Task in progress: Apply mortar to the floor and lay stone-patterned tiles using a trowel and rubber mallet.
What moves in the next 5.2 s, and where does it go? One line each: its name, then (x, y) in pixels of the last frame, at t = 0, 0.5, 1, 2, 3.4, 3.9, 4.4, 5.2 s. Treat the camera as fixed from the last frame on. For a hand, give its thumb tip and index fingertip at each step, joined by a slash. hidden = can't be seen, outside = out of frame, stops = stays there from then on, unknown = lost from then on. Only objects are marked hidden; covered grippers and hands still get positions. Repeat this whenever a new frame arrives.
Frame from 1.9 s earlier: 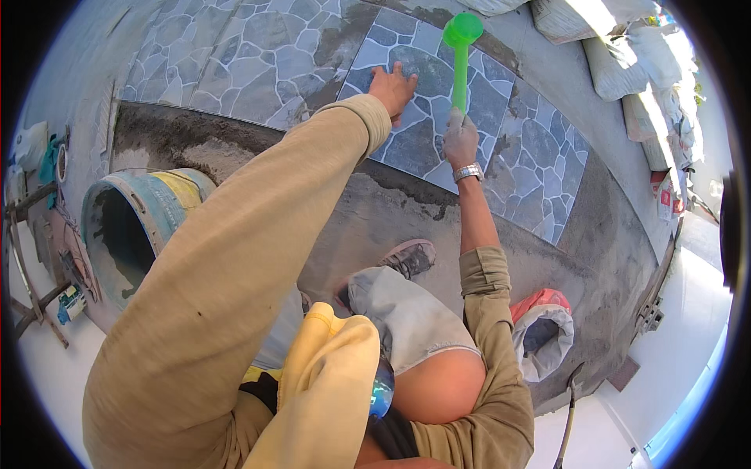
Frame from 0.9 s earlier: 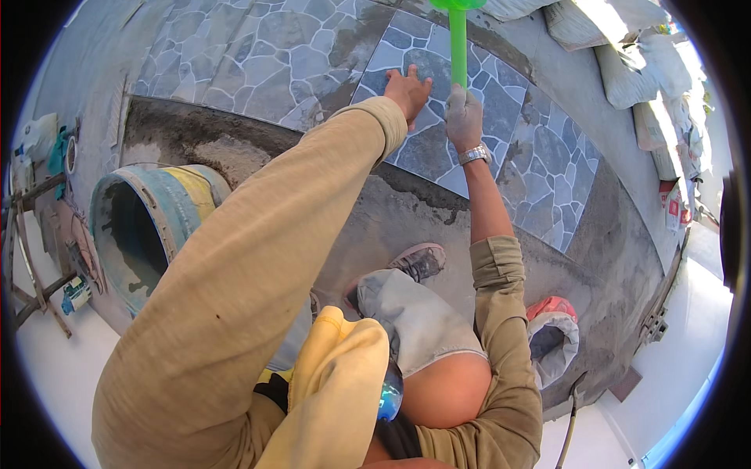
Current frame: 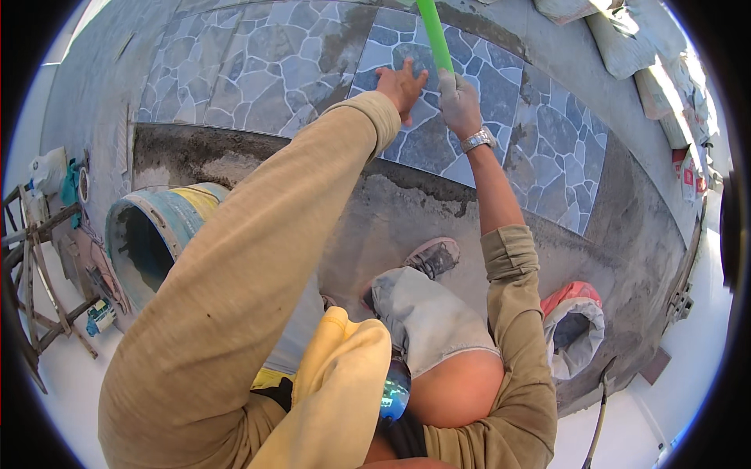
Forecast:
green rubber mallet: (432, 26) (421, 35) (473, 69) (490, 151) (452, 135) (470, 118) (425, 131) (417, 142)
left hand: (406, 121)/(429, 70) (410, 121)/(430, 72) (408, 122)/(431, 71) (404, 114)/(430, 71) (387, 108)/(418, 64) (374, 109)/(388, 63) (378, 107)/(397, 61) (372, 97)/(393, 57)
right hand: (442, 74)/(438, 90) (440, 80)/(441, 94) (466, 113)/(460, 129) (476, 194)/(465, 210) (452, 182)/(448, 197) (453, 172)/(442, 192) (431, 187)/(431, 199) (419, 195)/(421, 204)

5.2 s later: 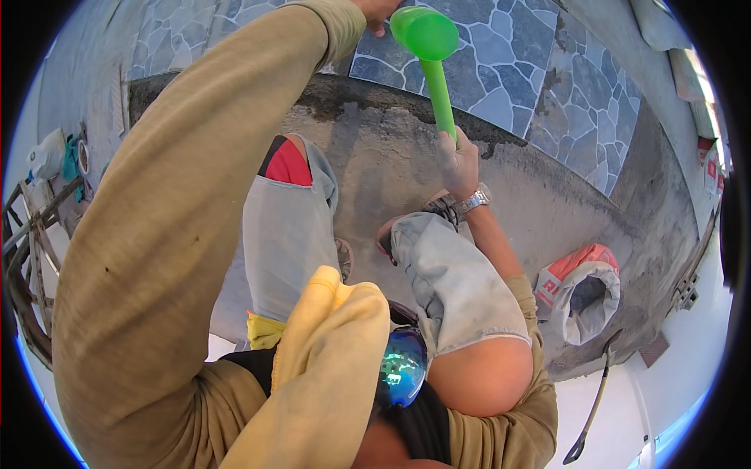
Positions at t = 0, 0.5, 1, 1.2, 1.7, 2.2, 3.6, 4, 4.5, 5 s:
green rubber mallet: (434, 73) (437, 25) (440, 48) (448, 45) (467, 79) (426, 81) (498, 58) (433, 66) (420, 64) (463, 29)
left hand: (381, 26)/outside (374, 33)/outside (372, 31)/outside (372, 26)/outside (396, 31)/outside (402, 22)/outside (380, 21)/outside (403, 19)/outside (399, 14)/outside (382, 21)/outside
right hand: (438, 129)/(439, 139) (446, 88)/(447, 106) (449, 100)/(448, 114) (457, 94)/(453, 112) (467, 114)/(462, 132) (434, 125)/(437, 138) (476, 105)/(462, 123) (439, 114)/(442, 125) (431, 119)/(435, 133) (464, 78)/(458, 96)

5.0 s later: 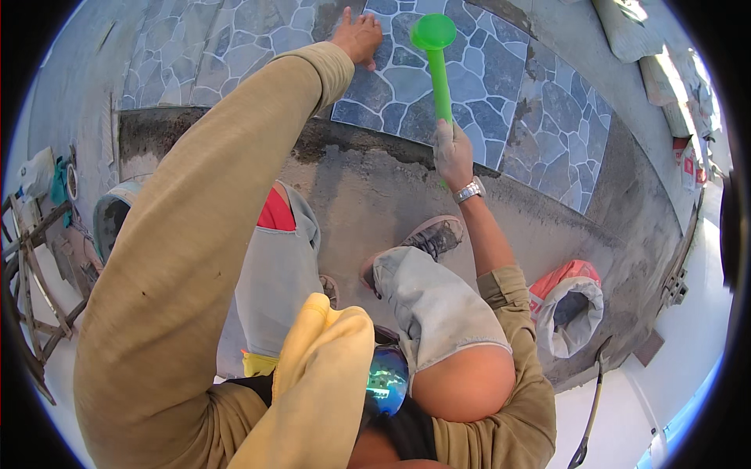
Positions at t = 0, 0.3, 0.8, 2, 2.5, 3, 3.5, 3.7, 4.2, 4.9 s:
green rubber mallet: (438, 70) (440, 68) (434, 83) (443, 25) (419, 19) (472, 31) (487, 43) (499, 60) (499, 57) (496, 50)
left hand: (363, 63)/(377, 19) (364, 66)/(374, 20) (365, 66)/(383, 22) (385, 81)/(399, 29) (390, 80)/(403, 28) (383, 82)/(413, 35) (373, 77)/(417, 36) (387, 79)/(431, 38) (385, 78)/(428, 37) (370, 76)/(412, 35)
right hand: (439, 118)/(434, 135) (438, 115)/(433, 132) (443, 118)/(442, 132) (446, 70)/(441, 87) (431, 57)/(433, 74) (461, 82)/(450, 94) (476, 89)/(465, 101) (488, 100)/(480, 112) (494, 90)/(487, 98) (483, 85)/(473, 100)

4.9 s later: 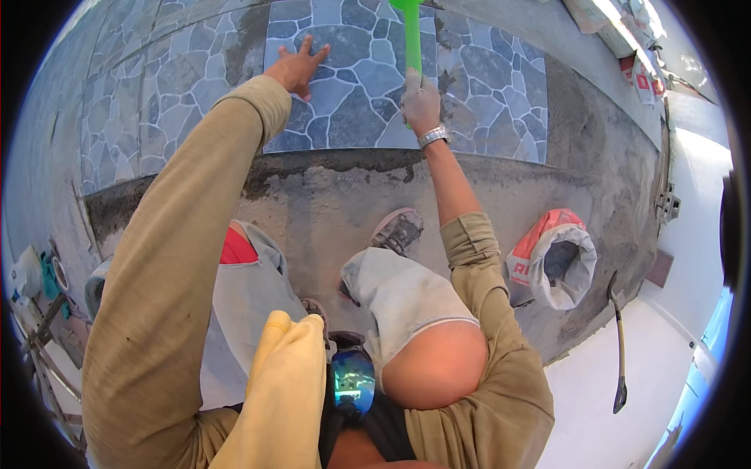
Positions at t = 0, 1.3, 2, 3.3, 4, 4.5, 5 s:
green rubber mallet: (412, 33) (350, 11) (323, 9) (407, 31) (416, 46) (445, 25) (428, 43)
left hand: (300, 97)/(329, 44) (327, 95)/(338, 49) (316, 96)/(327, 46) (306, 95)/(320, 46) (313, 91)/(326, 44) (307, 95)/(319, 46) (307, 94)/(320, 46)
right hand: (408, 71)/(404, 89) (367, 60)/(369, 77) (337, 47)/(347, 59) (405, 80)/(401, 101) (419, 72)/(411, 90) (430, 63)/(418, 82) (417, 90)/(411, 109)

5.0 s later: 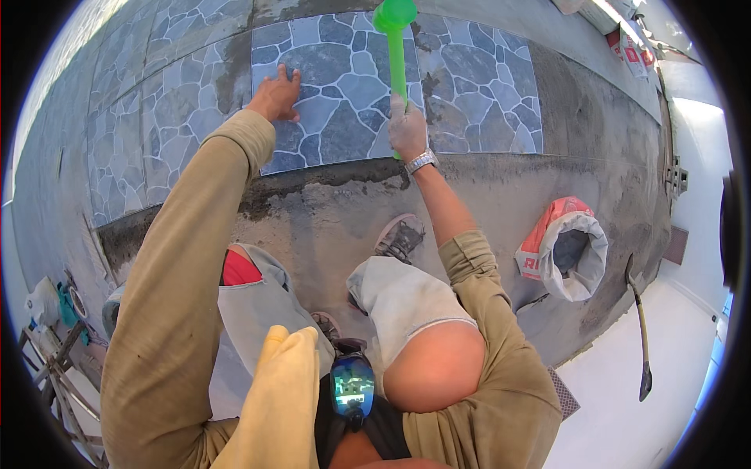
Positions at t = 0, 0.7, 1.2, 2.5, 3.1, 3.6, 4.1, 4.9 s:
green rubber mallet: (397, 52) (401, 86) (322, 115) (316, 155) (324, 80) (293, 58) (306, 53) (303, 49)
left hand: (291, 118)/(297, 71) (273, 125)/(292, 77) (257, 130)/(266, 81) (268, 123)/(266, 78) (269, 122)/(271, 81) (265, 131)/(265, 84) (271, 126)/(272, 79) unknown
right hand: (393, 100)/(391, 119) (410, 116)/(409, 139) (344, 161)/(354, 176) (342, 189)/(353, 196) (338, 135)/(340, 154) (315, 105)/(322, 122) (326, 87)/(336, 105) (316, 88)/(323, 101)

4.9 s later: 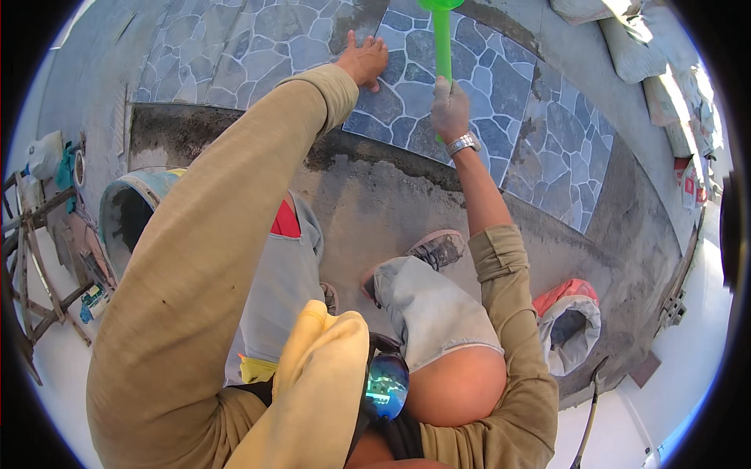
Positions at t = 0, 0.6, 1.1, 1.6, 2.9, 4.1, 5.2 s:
green rubber mallet: (442, 35) (455, 97) (440, 138) (465, 139) (520, 73) (475, 53) (449, 74)
right hand: (438, 76)/(434, 90) (446, 149)/(438, 161) (443, 193)/(440, 207) (454, 183)/(446, 195) (511, 100)/(502, 111) (476, 86)/(468, 108) (450, 126)/(446, 143)

